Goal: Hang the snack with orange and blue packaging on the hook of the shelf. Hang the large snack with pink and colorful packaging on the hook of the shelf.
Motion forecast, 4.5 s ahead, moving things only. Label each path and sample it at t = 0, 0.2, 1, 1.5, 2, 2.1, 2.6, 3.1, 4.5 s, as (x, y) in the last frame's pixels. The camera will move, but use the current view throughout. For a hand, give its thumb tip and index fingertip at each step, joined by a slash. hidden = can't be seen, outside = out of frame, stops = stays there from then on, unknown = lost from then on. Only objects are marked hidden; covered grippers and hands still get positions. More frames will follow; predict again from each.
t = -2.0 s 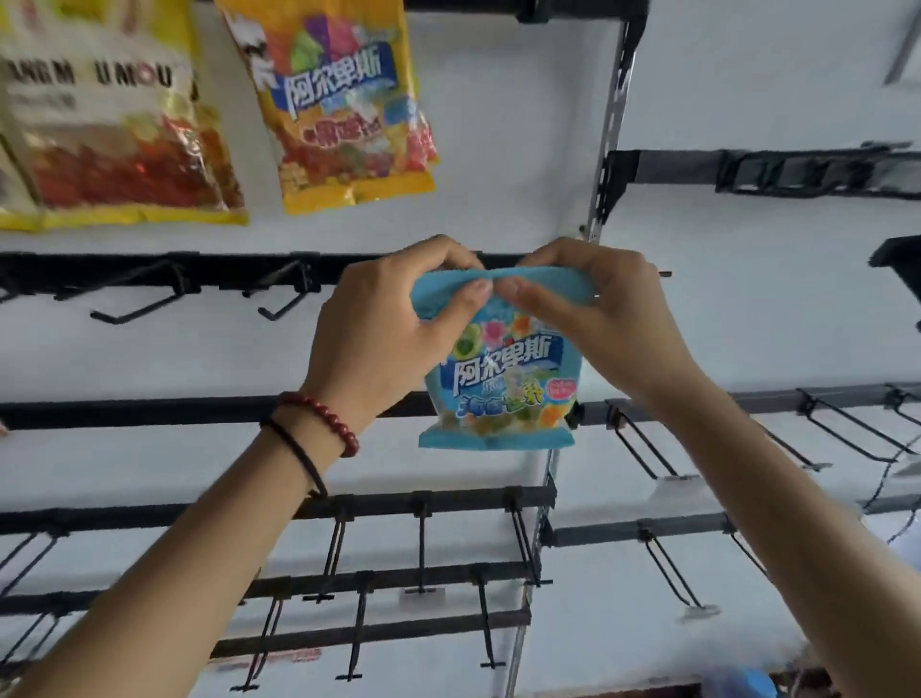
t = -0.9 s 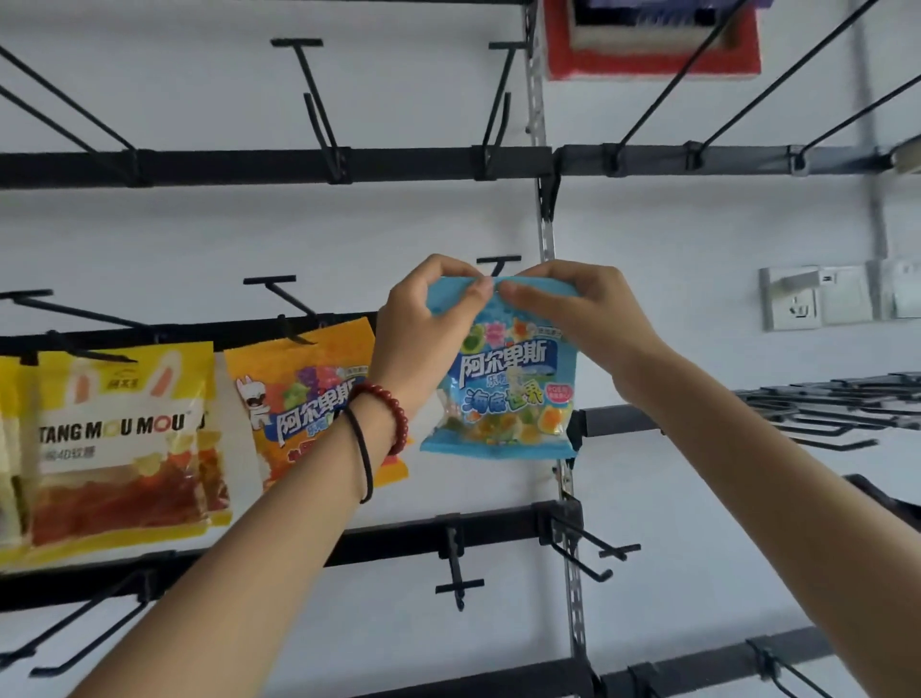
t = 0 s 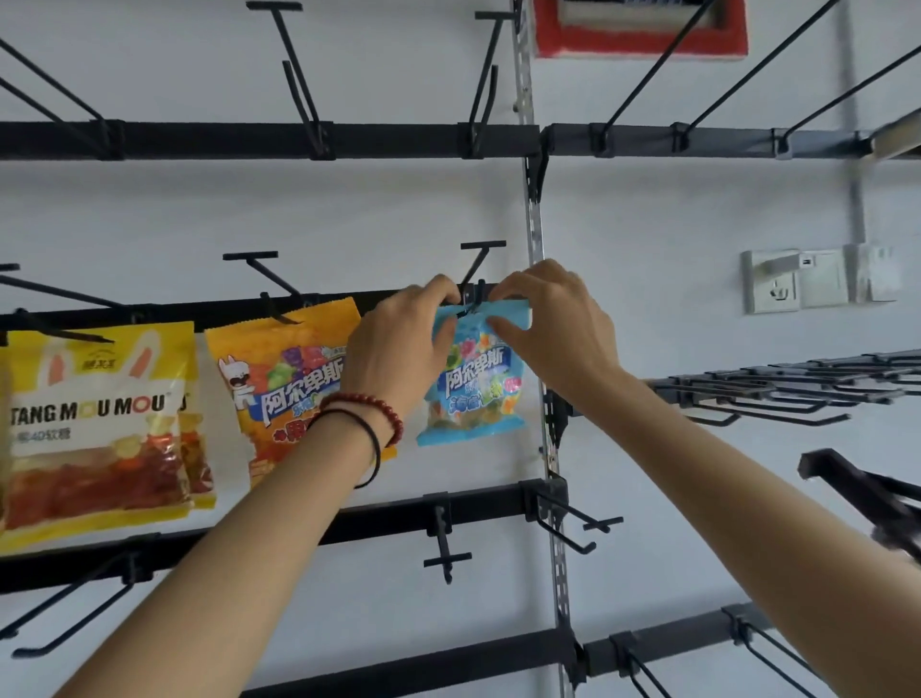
left hand: (456, 311)/(452, 290) (452, 335)/(447, 297) outside unknown
right hand: (490, 313)/(493, 294) (492, 344)/(497, 318) outside outside outside outside outside outside outside

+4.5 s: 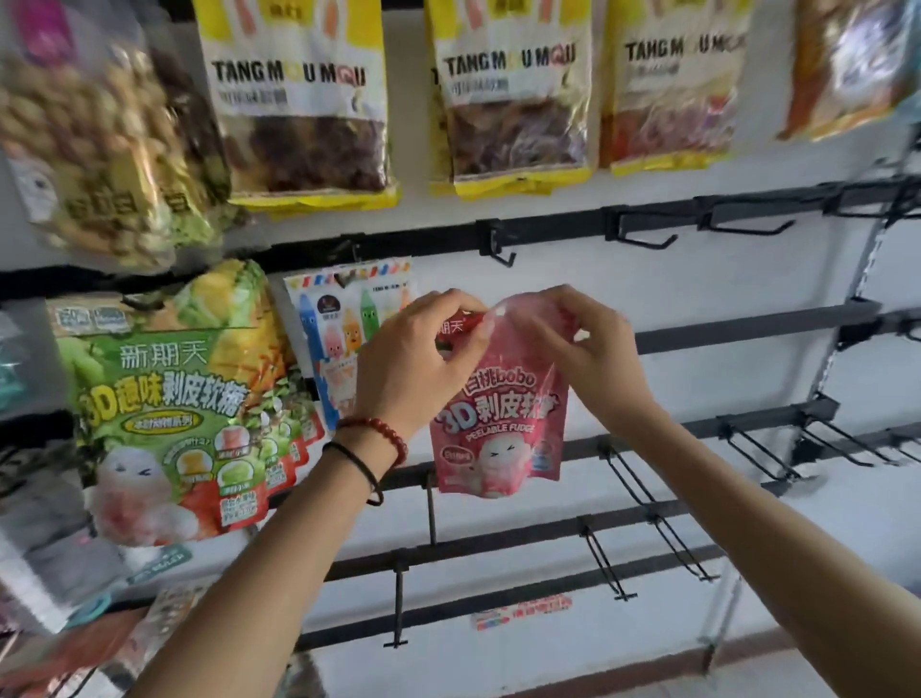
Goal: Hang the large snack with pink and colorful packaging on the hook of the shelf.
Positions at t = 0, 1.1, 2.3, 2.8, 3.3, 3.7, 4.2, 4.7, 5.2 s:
pink peach fudge pouch: (501, 399) (510, 338) (499, 323) (499, 323) hidden hidden hidden hidden hidden
left hand: (495, 316)/(484, 314) (499, 247)/(500, 247) (461, 419)/(452, 414) (388, 636)/(384, 633) outside outside outside outside outside
right hand: (522, 311)/(524, 313) (527, 245)/(525, 261) (496, 436)/(501, 419) (474, 617)/(477, 601) outside outside outside outside outside

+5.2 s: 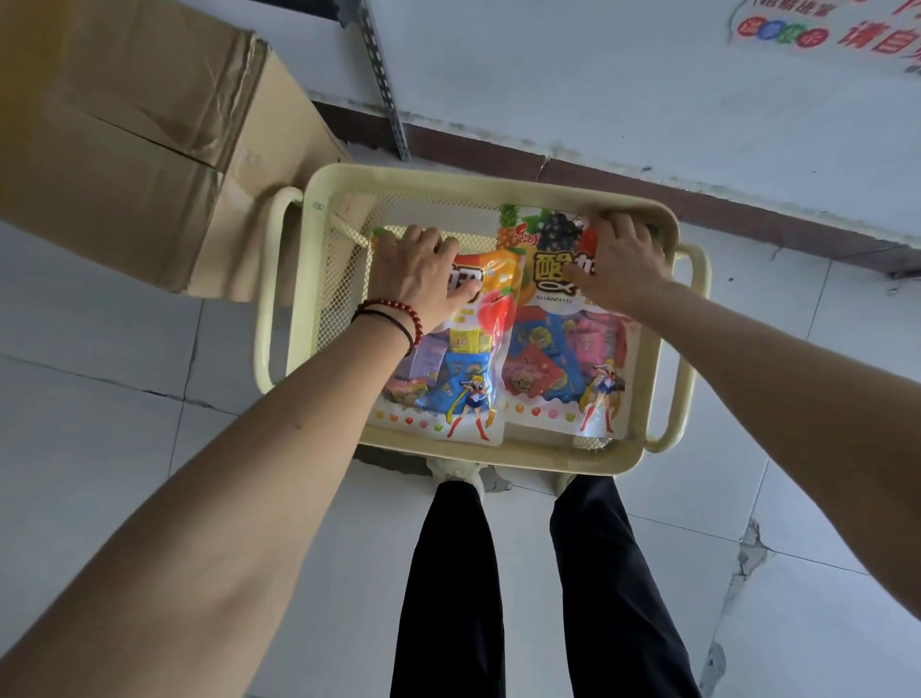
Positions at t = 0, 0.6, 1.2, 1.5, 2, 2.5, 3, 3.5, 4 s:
large colorful fruit candy pouch with orange and blue: (443, 343) (441, 346) (410, 390) (402, 394) (416, 388) (409, 398) (412, 494) hidden hidden
large colorful fruit candy pouch with pink: (566, 328) (566, 328) (544, 392) (543, 388) (545, 386) (545, 400) (613, 481) hidden hidden
left hand: (478, 275)/(439, 255) (487, 284)/(447, 247) (419, 304)/(403, 288) (420, 306)/(397, 291) (428, 296)/(408, 289) (410, 325)/(407, 305) (359, 469)/(365, 455) unknown
right hand: (563, 264)/(596, 213) (565, 308)/(601, 220) (560, 309)/(570, 292) (556, 344)/(544, 335) (562, 306)/(588, 267) (553, 297)/(547, 285) (643, 441)/(639, 420) unknown

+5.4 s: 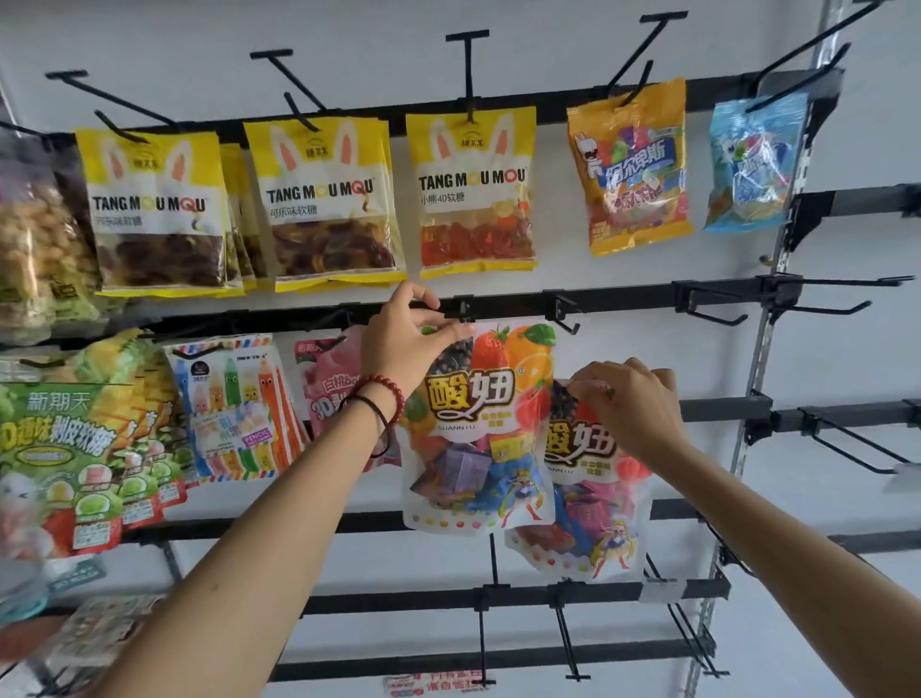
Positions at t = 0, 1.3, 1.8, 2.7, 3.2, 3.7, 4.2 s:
large colorful fruit candy pouch with orange and blue: (476, 425) (486, 412) (445, 391) hidden hidden hidden hidden
large colorful fruit candy pouch with pink: (583, 482) (620, 474) (531, 487) (469, 427) (458, 433) (475, 426) (468, 418)
left hand: (477, 321)/(436, 306) (484, 349)/(461, 324) (474, 361)/(463, 375) (445, 321)/(442, 319) (438, 337)/(440, 332) (444, 347)/(436, 326) (440, 376)/(429, 361)
right hand: (586, 375)/(573, 380) (638, 372)/(622, 373) (544, 373)/(528, 378) (474, 312)/(472, 314) (468, 323)/(468, 325) (480, 332)/(477, 317) (470, 373)/(487, 334)

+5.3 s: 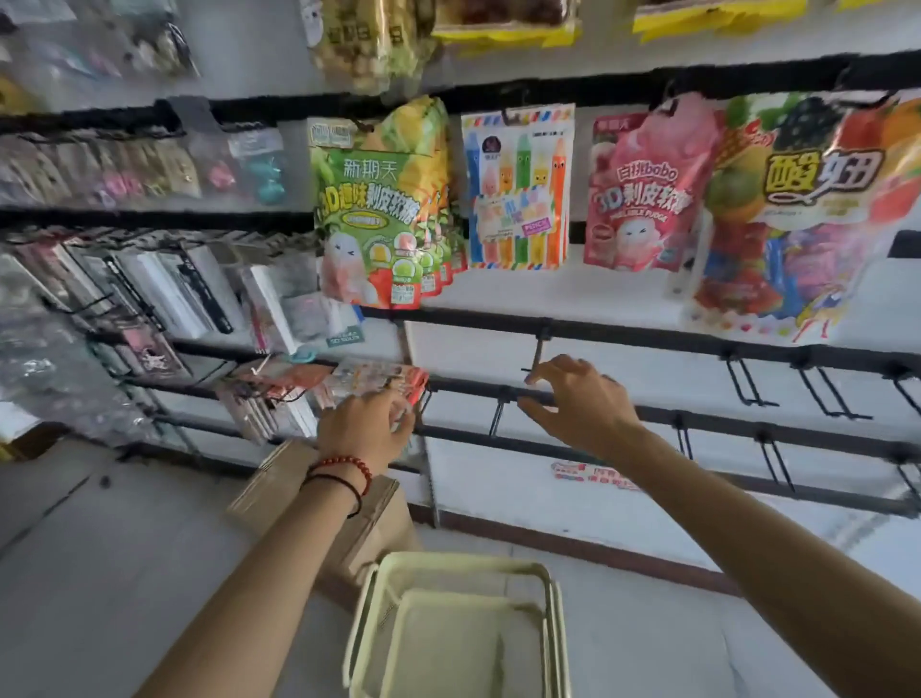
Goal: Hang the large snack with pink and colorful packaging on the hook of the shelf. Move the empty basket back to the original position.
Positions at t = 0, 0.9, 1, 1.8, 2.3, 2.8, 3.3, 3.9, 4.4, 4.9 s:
pale yellow mesh basket: (458, 640) (458, 640) (458, 640) (461, 644) (495, 666) outside outside hidden hidden hidden
left hand: (410, 405)/(402, 403) (400, 621)/(387, 592) (402, 613)/(386, 579) (376, 610)/(359, 603) (389, 596)/(382, 590) (524, 622)/(519, 609) outside unknown
right hand: (519, 394)/(526, 375) (531, 625)/(552, 591) (530, 630)/(552, 593) (545, 620)/(565, 613) (619, 667)/(638, 666) outside unknown

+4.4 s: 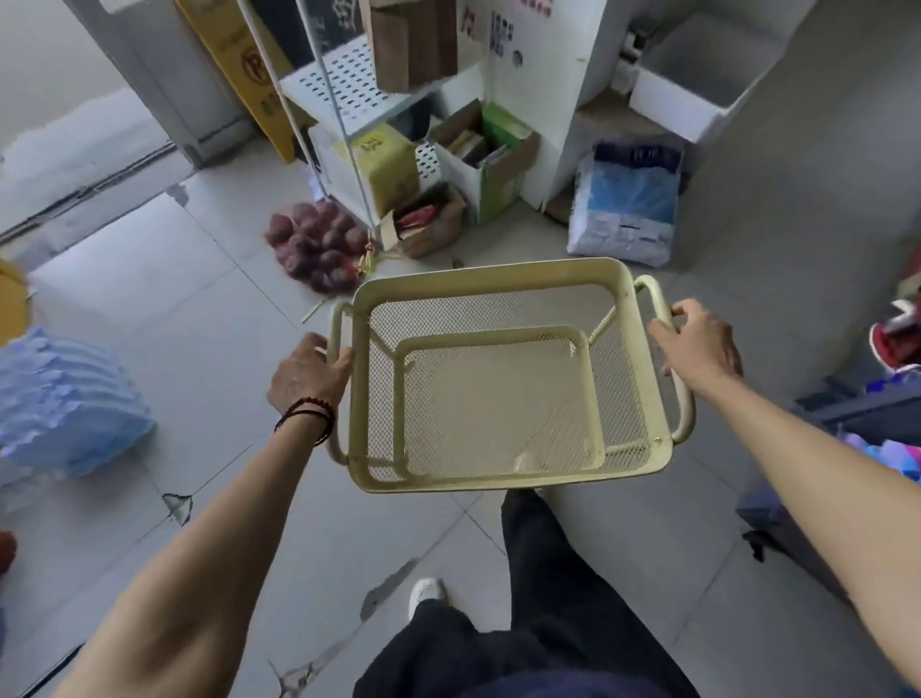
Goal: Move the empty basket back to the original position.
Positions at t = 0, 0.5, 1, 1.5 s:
pale yellow mesh basket: (504, 376) (554, 215) (525, 161) (517, 162)
left hand: (346, 342)/(330, 346) (425, 206)/(414, 215) (438, 184)/(426, 194) (463, 194)/(439, 192)
right hand: (655, 321)/(663, 315) (668, 152)/(668, 159) (600, 106)/(604, 109) (560, 116)/(561, 117)

